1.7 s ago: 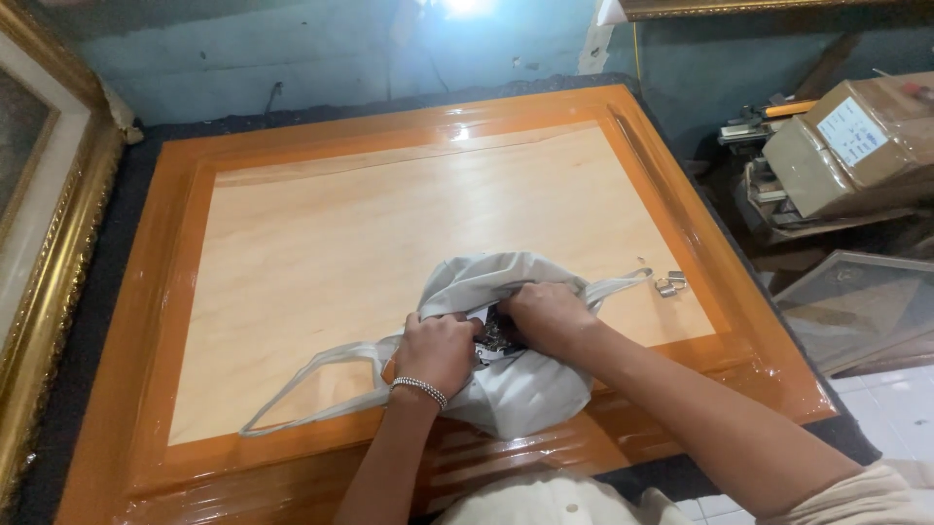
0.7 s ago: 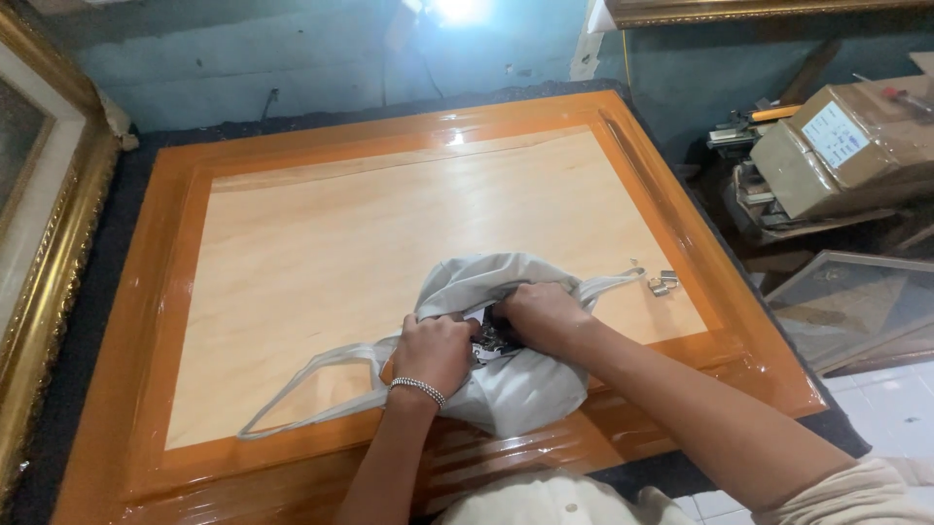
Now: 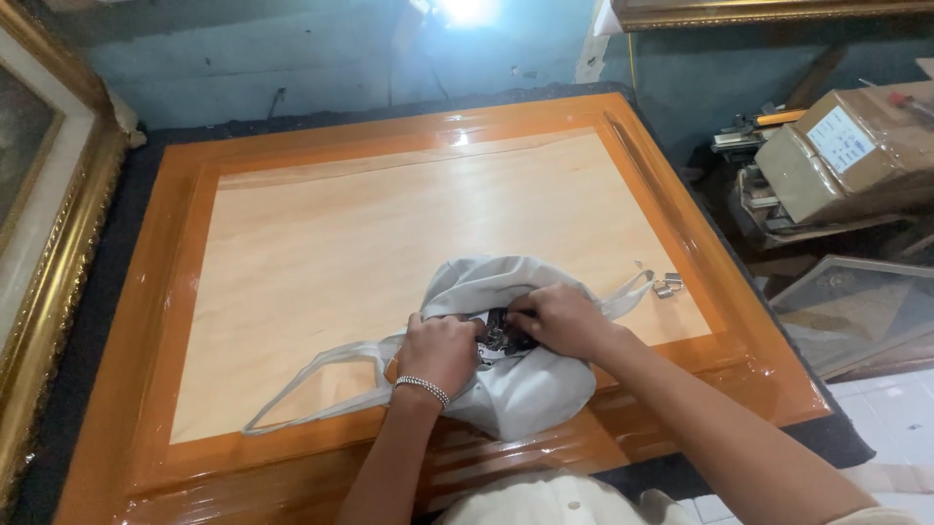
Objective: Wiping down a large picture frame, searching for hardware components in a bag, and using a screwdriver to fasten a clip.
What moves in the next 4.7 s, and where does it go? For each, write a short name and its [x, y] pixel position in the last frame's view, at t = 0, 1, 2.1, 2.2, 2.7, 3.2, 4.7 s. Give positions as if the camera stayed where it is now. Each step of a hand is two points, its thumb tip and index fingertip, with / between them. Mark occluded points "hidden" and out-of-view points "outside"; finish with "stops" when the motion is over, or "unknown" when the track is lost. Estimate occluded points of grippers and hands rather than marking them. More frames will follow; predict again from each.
left hand: [474, 343]/[470, 346] [495, 332]/[496, 318] [491, 335]/[489, 338] [491, 335]/[489, 338] [490, 336]/[487, 336] [489, 342]/[485, 344] [490, 350]/[481, 339]
right hand: [509, 318]/[508, 320] [503, 329]/[495, 333] [668, 257]/[670, 252] [659, 257]/[657, 255] [605, 236]/[596, 239] [516, 329]/[521, 323] [530, 330]/[536, 328]

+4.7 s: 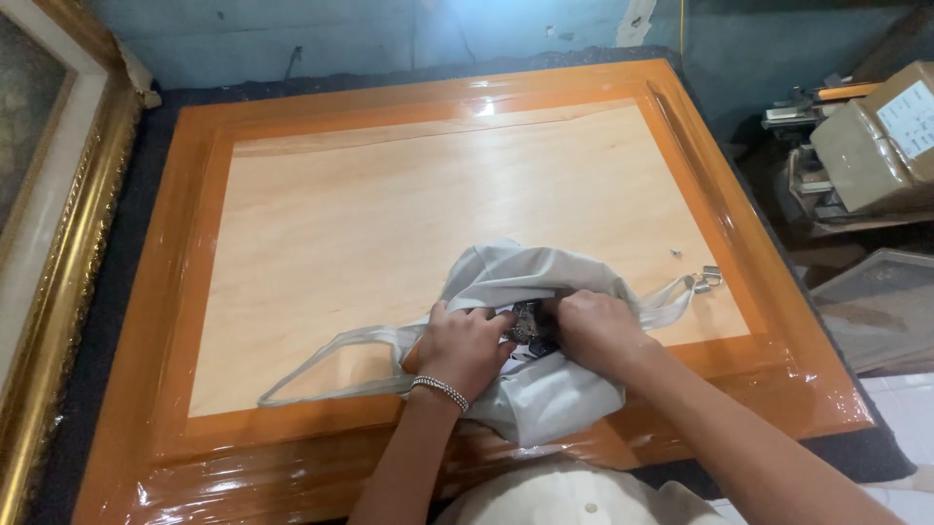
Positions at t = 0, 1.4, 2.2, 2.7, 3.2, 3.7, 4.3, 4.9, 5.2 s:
left hand: [513, 344]/[504, 331] [507, 348]/[499, 351] [514, 355]/[515, 347] [513, 355]/[521, 346] [514, 355]/[523, 338] [509, 351]/[504, 336] [508, 350]/[503, 342] [507, 348]/[516, 333] [508, 347]/[510, 342]
right hand: [557, 326]/[563, 323] [543, 332]/[550, 321] [550, 339]/[546, 330] [701, 260]/[707, 266] [682, 234]/[673, 235] [546, 315]/[550, 301] [539, 302]/[561, 304] [560, 321]/[570, 306] [569, 327]/[574, 315]

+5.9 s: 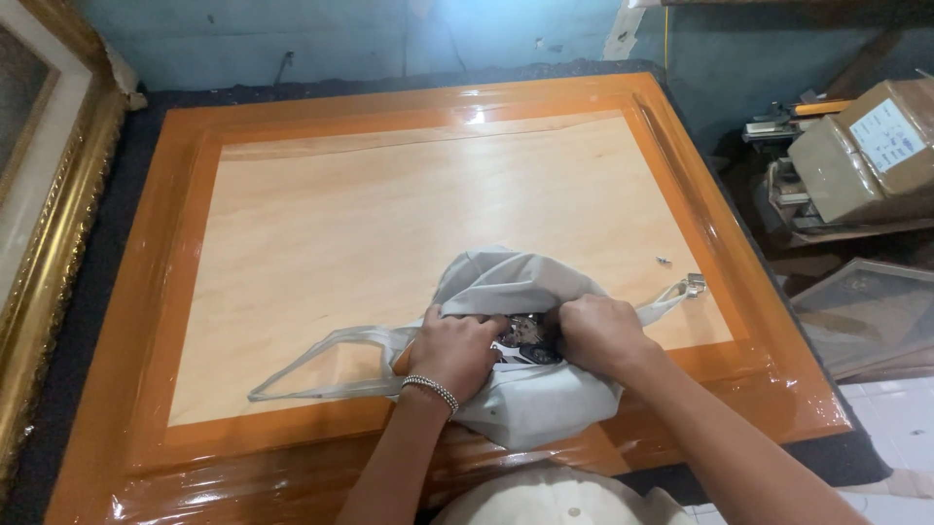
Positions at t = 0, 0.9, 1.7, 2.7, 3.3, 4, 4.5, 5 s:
left hand: [497, 353]/[495, 335] [489, 359]/[486, 346] [493, 360]/[475, 325] [491, 359]/[480, 344] [493, 358]/[473, 347] [492, 350]/[475, 302] [493, 352]/[475, 308] [494, 355]/[466, 337]
right hand: [553, 339]/[570, 335] [532, 323]/[549, 331] [519, 327]/[505, 308] [507, 323]/[493, 319] [515, 313]/[510, 303] [511, 307]/[501, 299] [501, 317]/[481, 308] [517, 315]/[506, 304]

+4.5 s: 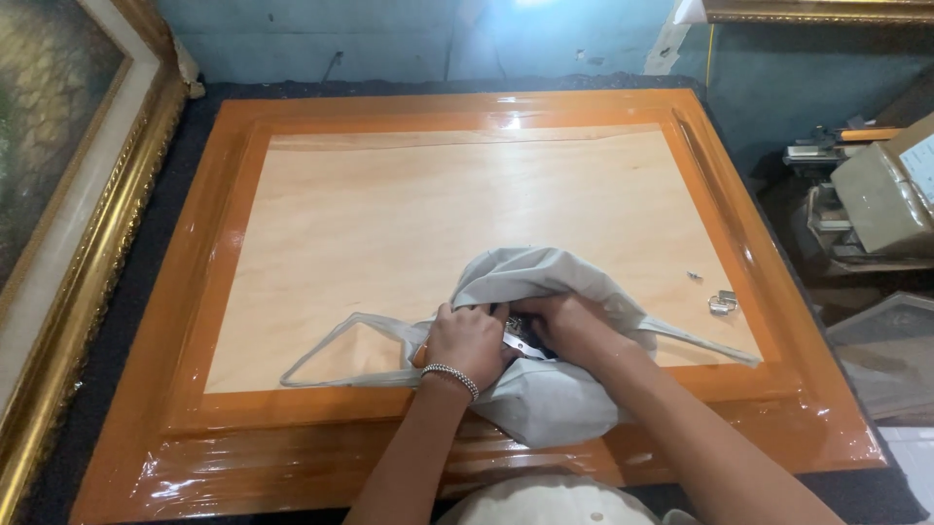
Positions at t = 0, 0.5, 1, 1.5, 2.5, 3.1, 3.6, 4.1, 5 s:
light grey cloth tote bag: [537, 349] [534, 348] [535, 347] [542, 350] [526, 350] [620, 365] hidden hidden outside
left hand: [518, 350]/[503, 307] [520, 353]/[493, 333] [518, 351]/[498, 325] [522, 353]/[506, 311] [472, 335]/[438, 360] [412, 382]/[413, 433] unknown
right hand: [529, 317]/[509, 307] [544, 316]/[534, 305] [539, 318]/[526, 311] [541, 312]/[544, 305] [758, 263]/[730, 268] [745, 285]/[769, 311] outside unknown

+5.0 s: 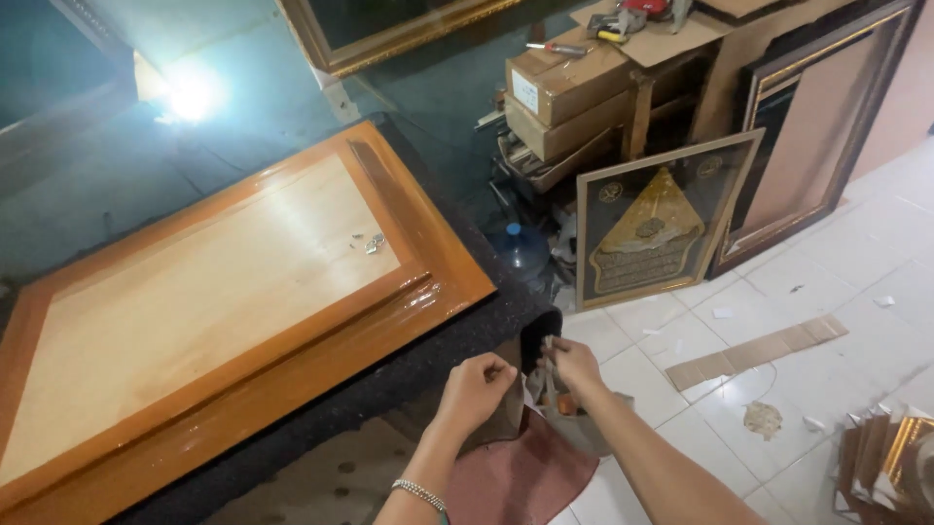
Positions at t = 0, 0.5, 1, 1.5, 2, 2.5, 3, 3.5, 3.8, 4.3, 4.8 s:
light grey cloth tote bag: [579, 413] [546, 349] [579, 362] [580, 324] [531, 349] hidden hidden hidden hidden hidden hidden
metal hanger clip: [378, 239] [378, 239] [378, 239] [378, 239] [378, 239] [365, 241] [329, 246] [328, 243] [367, 216] [448, 166] [467, 162]
small metal screw: hidden hidden hidden hidden hidden hidden [318, 234] [320, 222] [333, 183] [446, 140] [464, 133]
left hand: [512, 369]/[511, 384] [539, 337]/[542, 318] [512, 283]/[522, 271] [514, 292]/[503, 265] [377, 289]/[363, 278] [323, 275]/[324, 267] [311, 240]/[309, 237] [313, 232]/[306, 236] [348, 203]/[345, 204] [453, 150]/[448, 155] [469, 143]/[452, 137]
right hand: [547, 349]/[548, 342] [536, 289]/[532, 292] [532, 284]/[536, 283] [532, 256]/[533, 271] [422, 253]/[422, 257] [346, 243]/[351, 236] [323, 222]/[320, 217] [321, 230]/[331, 231] [338, 185]/[339, 182] [452, 143]/[451, 144] [467, 138]/[465, 135]

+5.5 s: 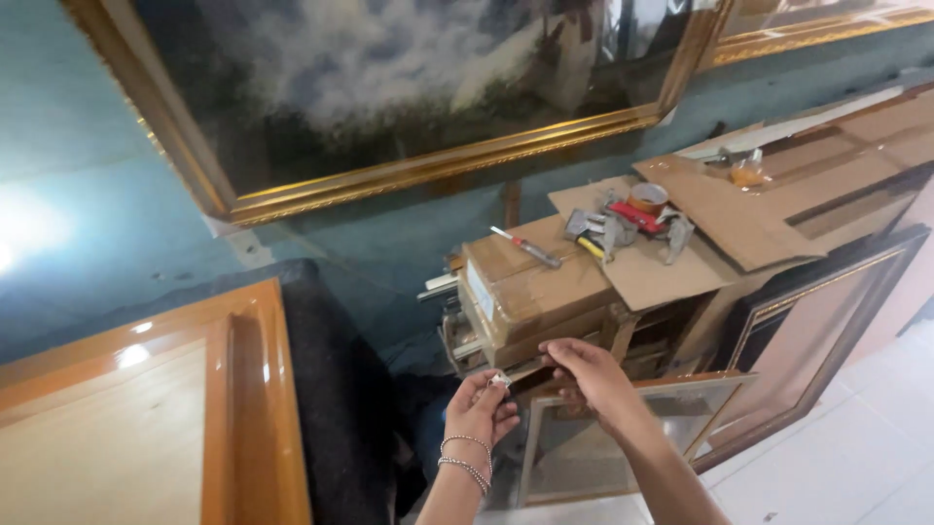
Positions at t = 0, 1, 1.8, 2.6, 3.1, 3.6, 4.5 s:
red-handled screwdriver: [527, 246] [455, 303] [313, 452] [339, 442] [334, 460] [344, 449] [345, 445]
metal hanger clip: [499, 381] [365, 429] outside [296, 516] [303, 488] stops
small metal screw: [499, 381] [368, 423] outside outside [287, 497] [285, 492] [292, 497]
left hand: [501, 382]/[498, 374] [373, 423]/[362, 424] outside outside [293, 499]/[293, 499] stops
right hand: [552, 343]/[538, 350] [474, 311]/[473, 321] outside/[322, 494] [339, 458]/[350, 444] [329, 476]/[332, 459] [343, 460]/[340, 443] [342, 458]/[336, 438]

